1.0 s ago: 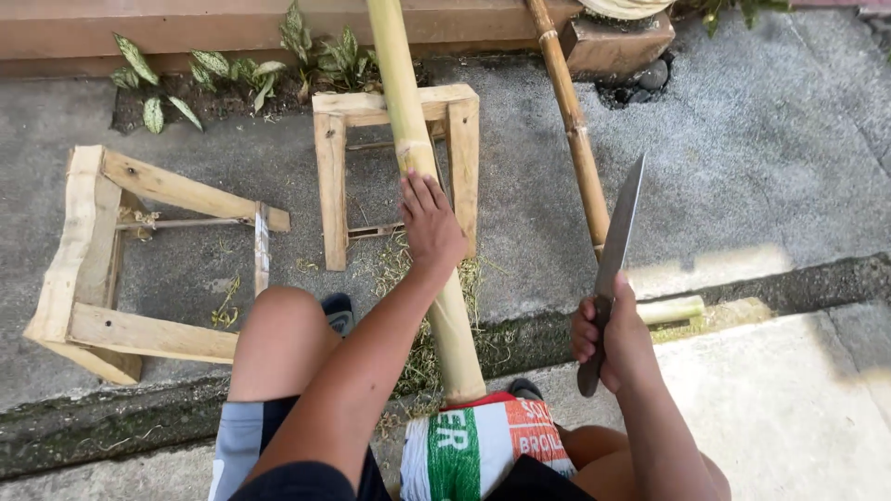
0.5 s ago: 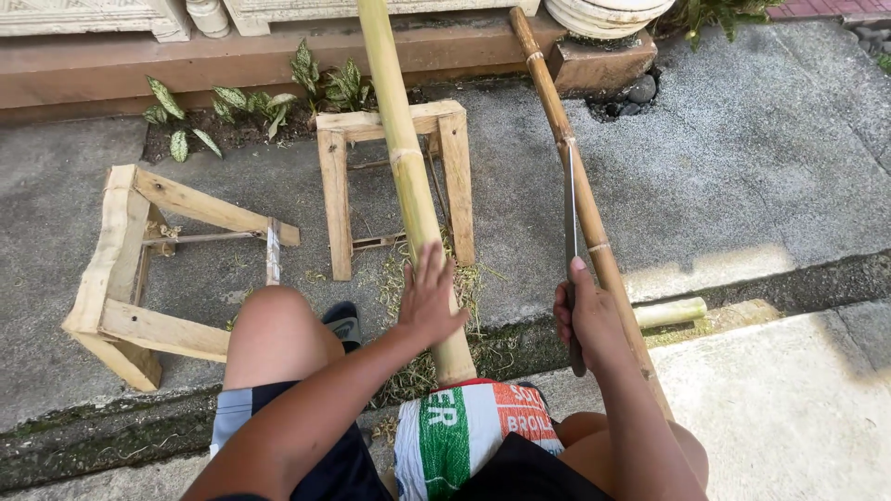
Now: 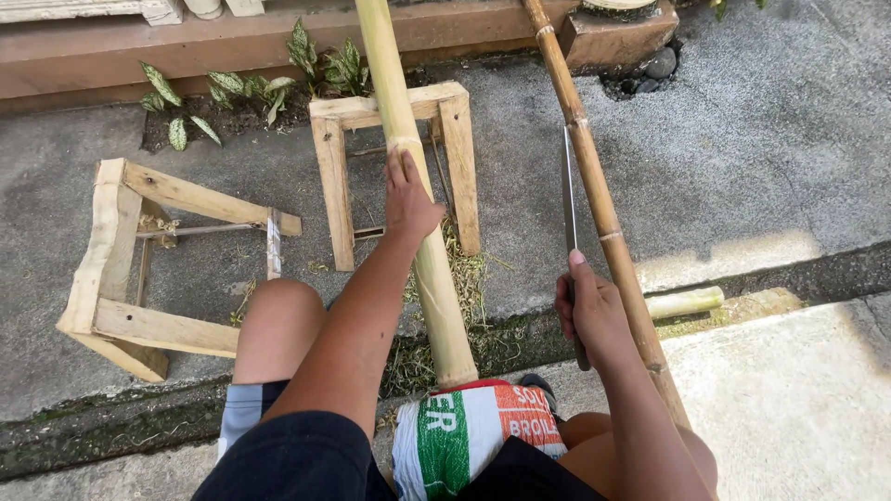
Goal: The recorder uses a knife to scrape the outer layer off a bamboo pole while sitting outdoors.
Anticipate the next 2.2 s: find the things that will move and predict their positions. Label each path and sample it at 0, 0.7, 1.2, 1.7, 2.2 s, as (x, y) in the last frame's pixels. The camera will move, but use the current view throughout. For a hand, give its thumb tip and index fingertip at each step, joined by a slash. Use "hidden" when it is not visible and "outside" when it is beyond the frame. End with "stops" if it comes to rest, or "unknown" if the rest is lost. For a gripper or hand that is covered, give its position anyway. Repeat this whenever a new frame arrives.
large knife with dark handle: (572, 244) (469, 356) (469, 301) (476, 319) (477, 238)
pale green bamboo pole: (412, 188) (411, 195) (424, 198) stops
left hand: (438, 209)/(398, 154) (472, 384)/(469, 376) (477, 382)/(475, 381) (476, 380)/(470, 379) (476, 377)/(469, 376)
right hand: (576, 256)/(561, 299) (455, 365)/(498, 366) (449, 325)/(502, 320) (462, 321)/(509, 300) (458, 272)/(504, 261)

